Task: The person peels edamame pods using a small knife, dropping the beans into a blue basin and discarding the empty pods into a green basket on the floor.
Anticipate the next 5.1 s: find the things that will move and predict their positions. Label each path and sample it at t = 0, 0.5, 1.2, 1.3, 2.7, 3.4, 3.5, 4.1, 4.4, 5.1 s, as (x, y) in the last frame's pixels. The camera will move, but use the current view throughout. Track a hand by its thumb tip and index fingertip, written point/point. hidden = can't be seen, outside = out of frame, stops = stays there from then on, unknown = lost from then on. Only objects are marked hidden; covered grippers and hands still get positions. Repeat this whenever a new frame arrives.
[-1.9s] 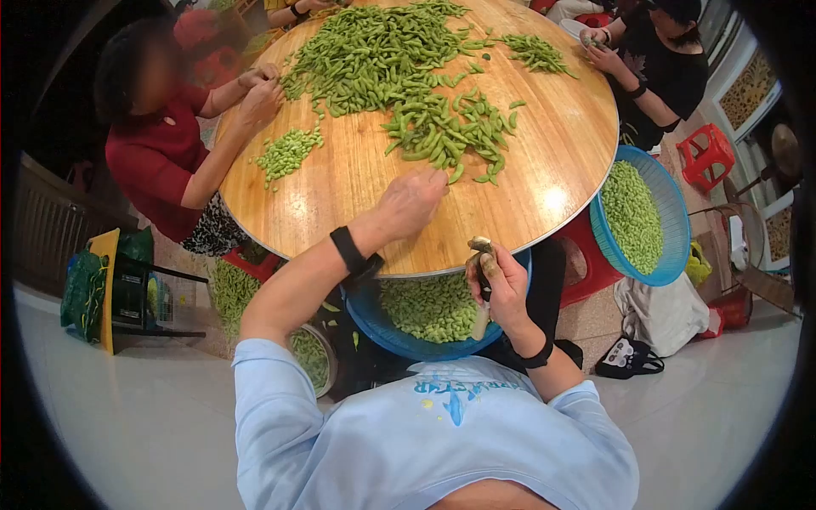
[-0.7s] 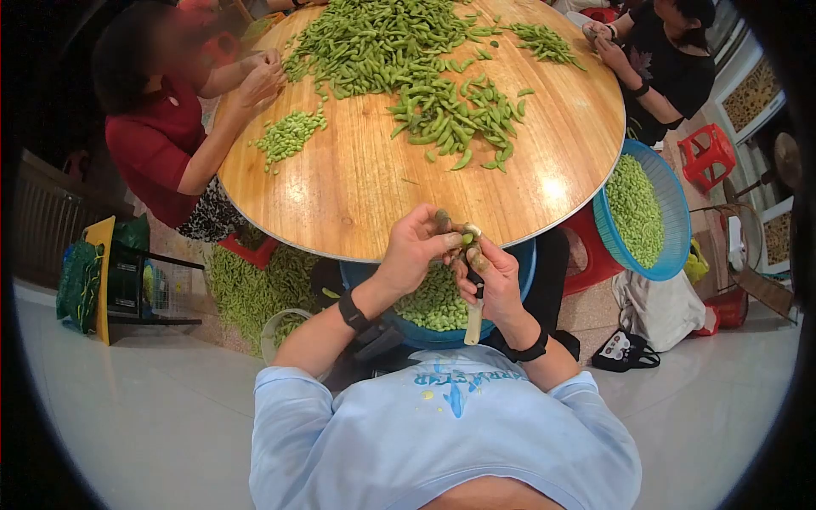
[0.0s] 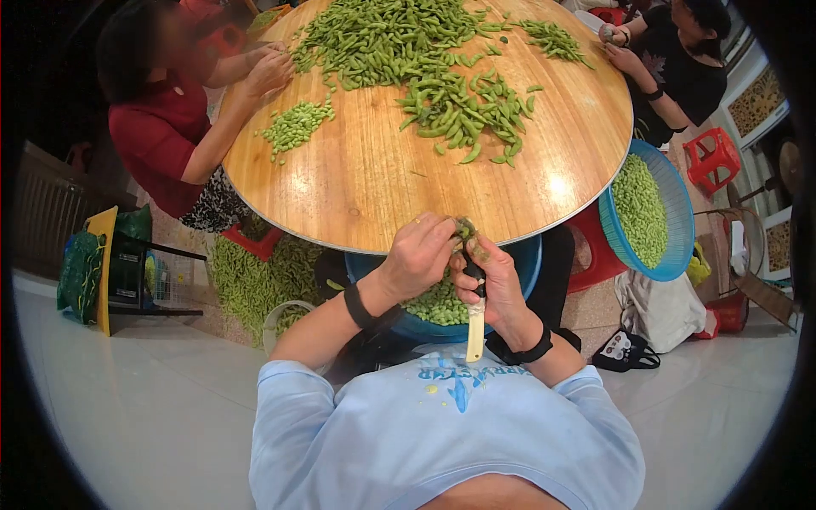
small knife with cream handle: (478, 298) (490, 260) (481, 263) (485, 279) (511, 282) (523, 252) (522, 251) (521, 255) (518, 253) (506, 252)
green edamame pod: (463, 231) (468, 240) (450, 245) (456, 248) hidden hidden hidden hidden hidden hidden
small edamame pod: hidden hidden hidden hidden hidden (421, 107) (430, 110) (327, 240) hidden hidden
left hand: (451, 242)/(457, 228) (457, 243)/(461, 232) (449, 247)/(450, 228) (451, 246)/(453, 226) (389, 270)/(392, 264) (422, 112)/(419, 105) (428, 111)/(425, 104) (316, 224)/(316, 224) (342, 184)/(337, 186) (442, 137)/(438, 129)
right hand: (476, 242)/(463, 237) (473, 248)/(473, 233) (462, 260)/(466, 249) (464, 254)/(464, 251) (494, 269)/(493, 269) (528, 207)/(515, 196) (528, 209)/(515, 198) (523, 214)/(513, 202) (520, 213)/(511, 199) (509, 209)/(496, 189)

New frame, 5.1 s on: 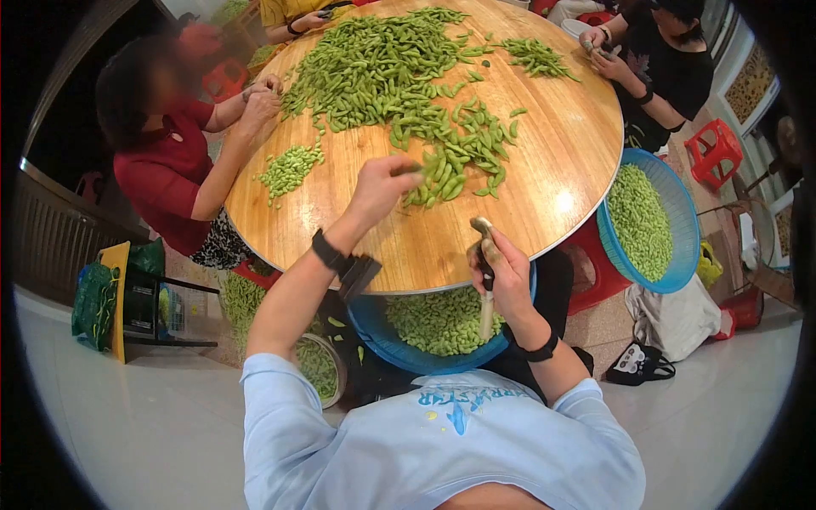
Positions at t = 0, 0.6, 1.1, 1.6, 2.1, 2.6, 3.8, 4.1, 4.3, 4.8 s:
small knife with cream handle: (487, 287) (461, 308) (467, 320) (469, 326) (460, 317) (467, 284) (469, 314) (468, 338) (461, 340) (458, 339)
green edamame pod: hidden (438, 248) (443, 262) (439, 263) (440, 267) (443, 289) hidden hidden hidden hidden
green edamame pod: hidden hidden hidden hidden hidden hidden (446, 299) (429, 285) (437, 297) (437, 296)
left hand: (420, 177)/(416, 169) (433, 258)/(430, 254) (430, 267)/(428, 264) (424, 273)/(425, 262) (429, 264)/(436, 270) (433, 293)/(431, 287) (440, 313)/(445, 304) (425, 292)/(432, 285) (430, 299)/(438, 296) (430, 299)/(437, 295)
right hand: (487, 245)/(475, 225) (456, 263)/(437, 243) (460, 270)/(436, 264) (458, 270)/(447, 271) (453, 276)/(447, 261) (458, 279)/(458, 261) (459, 308)/(455, 301) (453, 310)/(440, 296) (450, 307)/(435, 286) (447, 310)/(432, 286)

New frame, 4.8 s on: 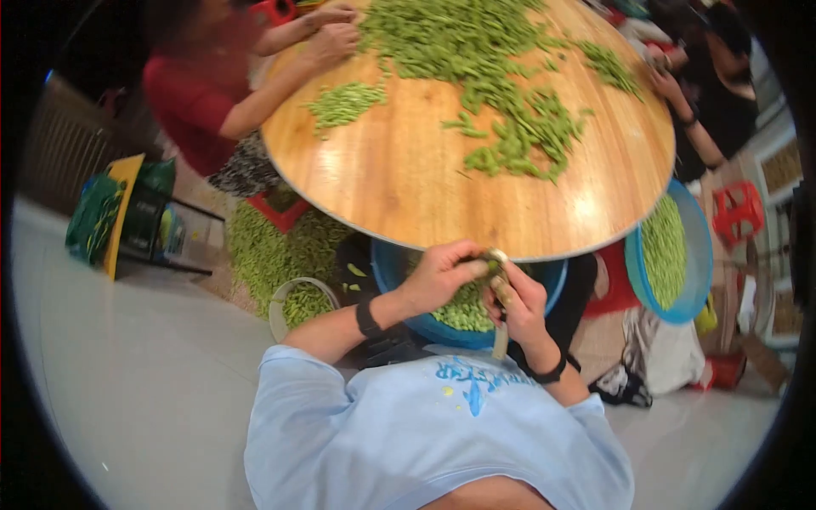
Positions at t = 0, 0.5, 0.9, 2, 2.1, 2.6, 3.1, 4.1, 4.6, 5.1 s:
small knife with cream handle: (502, 314) (507, 333) (514, 301) (507, 320) (503, 316) (489, 314) (496, 327) (530, 294) (533, 302) (525, 314)
green edamame pod: (491, 265) (498, 285) (496, 279) (413, 291) (434, 277) (459, 285) hidden hidden hidden hidden
green edamame pod: hidden hidden hidden hidden hidden hidden hidden (525, 227) (526, 240) (515, 245)
left hand: (484, 266)/(490, 264) (490, 280)/(496, 279) (489, 280)/(496, 279) (414, 289)/(410, 287) (428, 273)/(429, 273) (448, 296)/(447, 291) (513, 188)/(518, 179) (513, 238)/(511, 241) (507, 238)/(510, 243) (497, 260)/(492, 250)
right hand: (498, 282)/(487, 254) (506, 292)/(489, 272) (503, 282)/(501, 264) (489, 298)/(485, 290) (484, 294)/(481, 282) (470, 295)/(471, 289) (496, 291)/(483, 294) (537, 253)/(519, 227) (536, 256)/(518, 240) (524, 261)/(509, 251)

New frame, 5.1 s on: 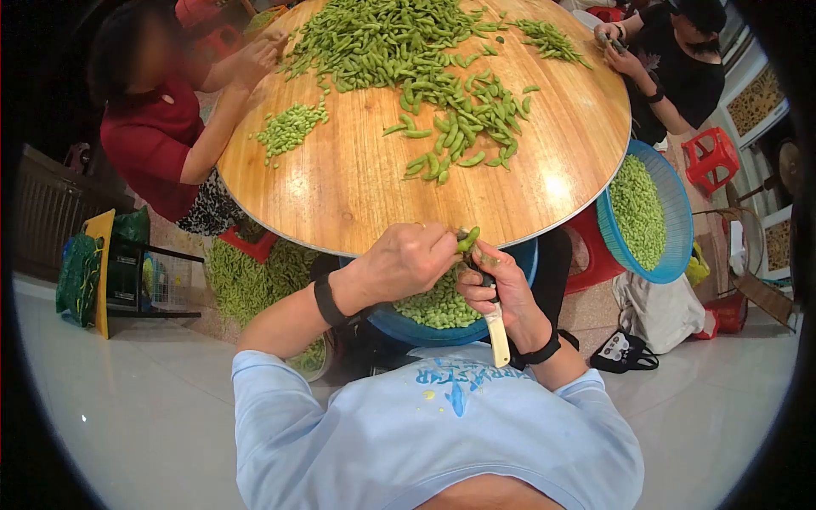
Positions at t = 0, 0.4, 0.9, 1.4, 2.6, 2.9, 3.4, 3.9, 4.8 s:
small knife with cream handle: (492, 306) (479, 310) (496, 312) (489, 307) (489, 290) (492, 290) (506, 292) (499, 294) (479, 285)
green edamame pod: hidden hidden (467, 257) (463, 251) (464, 264) (436, 255) (347, 311) hidden hidden
green edamame pod: hidden hidden hidden hidden hidden hidden hidden (419, 161) (448, 232)
left hand: (452, 258)/(445, 249) (452, 242)/(446, 244) (459, 265)/(464, 234) (457, 257)/(463, 257) (460, 267)/(461, 267) (430, 248)/(433, 261) (344, 305)/(339, 303) (410, 162)/(409, 154) (442, 233)/(443, 222)
right hand: (481, 253)/(464, 246) (477, 254)/(455, 239) (487, 263)/(469, 251) (482, 266)/(465, 244) (473, 277)/(470, 249) (479, 274)/(477, 255) (487, 279)/(485, 266) (488, 271)/(480, 261) (477, 248)/(462, 222)

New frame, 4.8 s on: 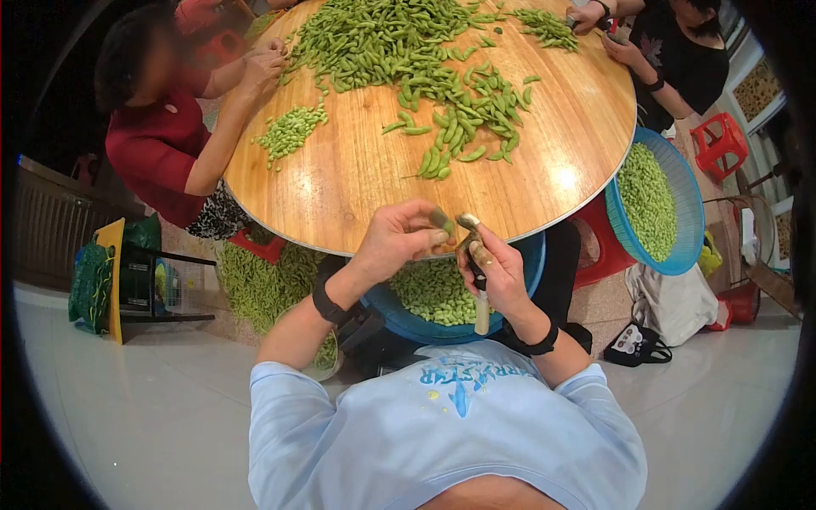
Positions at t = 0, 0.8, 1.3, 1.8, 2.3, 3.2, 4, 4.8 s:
small knife with cream handle: (481, 283) (482, 290) (488, 272) (479, 272) (492, 267) (496, 278) (488, 250) (466, 282)
green edamame pod: (447, 229) (455, 247) (455, 254) hidden hidden hidden hidden hidden
green edamame pod: hidden hidden hidden (423, 164) (459, 186) (471, 214) (467, 230) hidden
left hand: (441, 231)/(442, 220) (446, 244)/(451, 238) (445, 258)/(444, 257) (413, 171)/(408, 169) (451, 196)/(450, 187) (457, 221)/(465, 213) (451, 240)/(461, 234) (382, 284)/(375, 275)
right hand: (477, 246)/(462, 219) (467, 259)/(450, 236) (471, 263)/(470, 243) (464, 275)/(458, 261) (492, 225)/(476, 206) (489, 224)/(470, 206) (467, 241)/(479, 213) (460, 285)/(464, 274)

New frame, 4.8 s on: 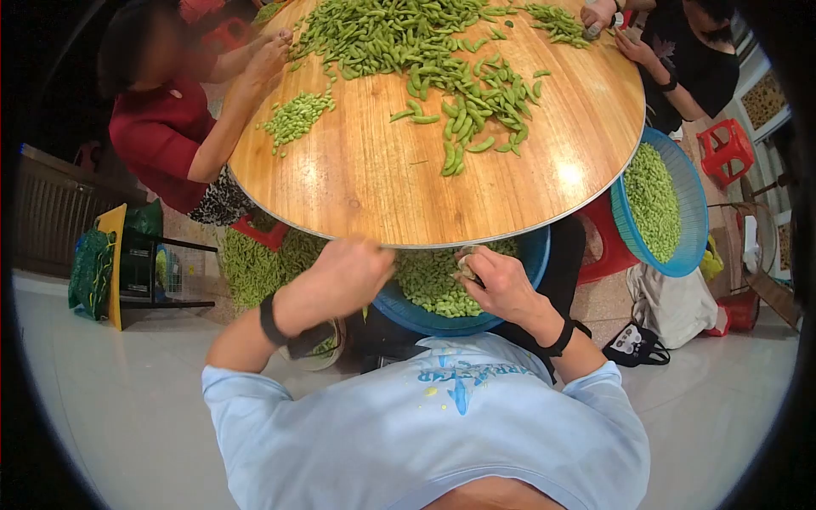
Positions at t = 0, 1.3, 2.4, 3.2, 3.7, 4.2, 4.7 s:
small knife with cream handle: (471, 273) (492, 260) (496, 282) (486, 281) (486, 245) (496, 255) (495, 270)
green edamame pod: hidden (472, 199) (472, 216) (458, 223) (469, 235) (466, 253) (469, 262)
left hand: (386, 272)/(379, 263) (464, 207)/(466, 198) (458, 222)/(462, 220) (452, 220)/(456, 223) (460, 243)/(466, 237) (466, 269)/(470, 261) (460, 273)/(466, 259)
right hand: (465, 276)/(469, 265) (490, 216)/(475, 191) (491, 222)/(470, 207) (480, 230)/(462, 214) (473, 241)/(478, 216) (483, 256)/(484, 241) (481, 271)/(483, 256)

